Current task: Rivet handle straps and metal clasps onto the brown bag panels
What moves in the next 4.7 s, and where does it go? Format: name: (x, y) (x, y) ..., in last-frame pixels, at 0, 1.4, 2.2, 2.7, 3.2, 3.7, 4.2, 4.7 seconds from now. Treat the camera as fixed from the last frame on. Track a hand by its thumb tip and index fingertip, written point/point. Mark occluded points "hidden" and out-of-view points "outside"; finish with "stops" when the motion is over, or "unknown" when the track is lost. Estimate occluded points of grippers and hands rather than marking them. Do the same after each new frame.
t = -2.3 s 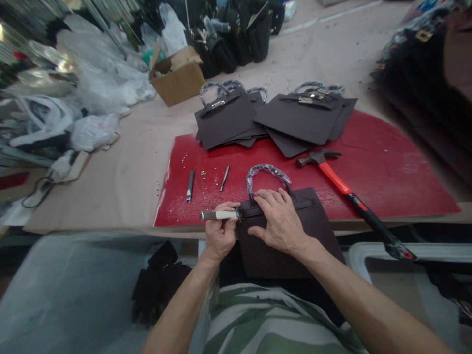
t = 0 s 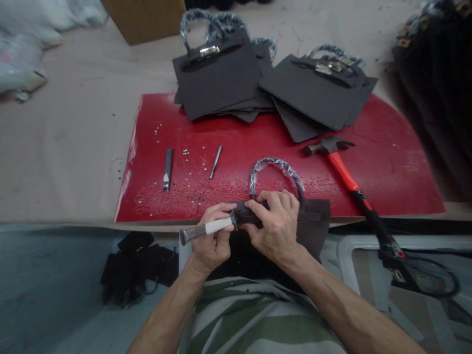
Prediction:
dark brown bag panel with wrapped handle: (279, 239) (280, 241) (291, 242) (291, 239) (288, 224) (282, 232) (284, 231) (286, 233)
pronged metal punch with white tape: (209, 228) (213, 223) (229, 203) (230, 206) (226, 175) (223, 180) (226, 182) (231, 186)
left hand: (230, 224)/(232, 217) (234, 223)/(235, 218) (239, 212)/(244, 207) (242, 213)/(245, 209) (237, 188)/(240, 185) (236, 192)/(240, 189) (236, 192)/(241, 190) (238, 196)/(244, 193)
right hand: (243, 218)/(246, 205) (243, 221)/(246, 205) (251, 215)/(252, 189) (249, 176)/(249, 179) (251, 175)/(253, 169) (249, 216)/(253, 183) (253, 212)/(256, 192) (258, 210)/(258, 195)

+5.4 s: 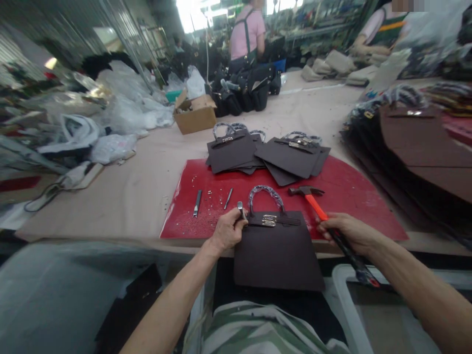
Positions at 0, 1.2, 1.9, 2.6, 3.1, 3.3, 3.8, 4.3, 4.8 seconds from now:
dark brown bag panel with wrapped handle: (274, 248) (276, 250) (281, 254) (265, 259) (267, 254) (268, 254) (264, 253) (265, 249) (266, 248)
claw hammer with orange and black handle: hidden (321, 230) (341, 223) stops
pronged metal punch with white tape: (242, 211) (242, 214) (237, 225) (257, 213) (260, 214) (268, 219) (264, 216) (260, 222) (266, 223)
left hand: (243, 221)/(247, 216) (244, 221)/(248, 218) (242, 224)/(245, 222) (262, 220)/(266, 216) (264, 220)/(268, 217) (272, 223)/(275, 219) (270, 222)/(273, 218) (271, 228)/(273, 225) (278, 228)/(279, 223)

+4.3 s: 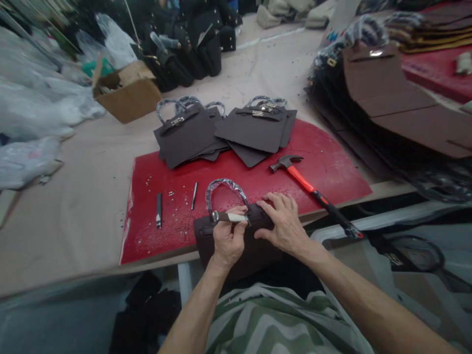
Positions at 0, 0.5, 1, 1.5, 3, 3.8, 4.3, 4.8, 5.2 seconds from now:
claw hammer with orange and black handle: (314, 192) (314, 192) (314, 192) (314, 192) (314, 192) (314, 192) (316, 194) (311, 201) (308, 202)
pronged metal punch with white tape: (230, 217) (237, 216) (241, 211) (245, 206) (242, 201) (250, 207) (249, 204) (251, 203) (259, 199)
left hand: (243, 220)/(245, 217) (251, 219)/(252, 212) (253, 215)/(255, 211) (254, 213)/(257, 208) (250, 207)/(255, 203) (254, 211)/(258, 211) (254, 212)/(257, 208) (254, 212)/(259, 206) (256, 212)/(262, 207)
right hand: (255, 231)/(258, 204) (256, 229)/(257, 205) (255, 230)/(257, 204) (255, 230)/(257, 203) (265, 231)/(264, 235) (269, 236)/(274, 245) (326, 206)/(330, 201) (309, 210)/(311, 205) (298, 197)/(299, 201)

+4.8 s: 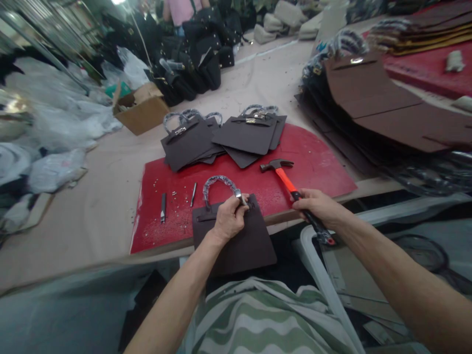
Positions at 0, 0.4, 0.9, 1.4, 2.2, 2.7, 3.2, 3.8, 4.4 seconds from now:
right hand: (293, 204)/(295, 199) (284, 192)/(284, 196) stops

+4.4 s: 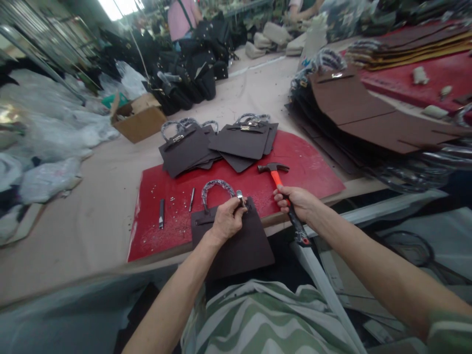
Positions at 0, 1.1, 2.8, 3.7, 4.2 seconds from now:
claw hammer with orange and black handle: (285, 197) (338, 185) (288, 190) stops
pronged metal punch with white tape: (241, 200) (242, 200) hidden (131, 226) (131, 226)
right hand: (277, 189)/(278, 193) (303, 184)/(317, 201) (247, 220)/(245, 200) (241, 209)/(242, 208) (245, 202)/(245, 206)

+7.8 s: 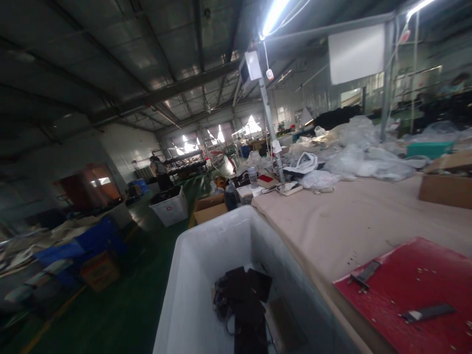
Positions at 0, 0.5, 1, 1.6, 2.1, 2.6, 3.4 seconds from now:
flat dark metal chisel punch: (428, 314) (428, 314) (428, 314) (430, 321) (370, 273) outside outside

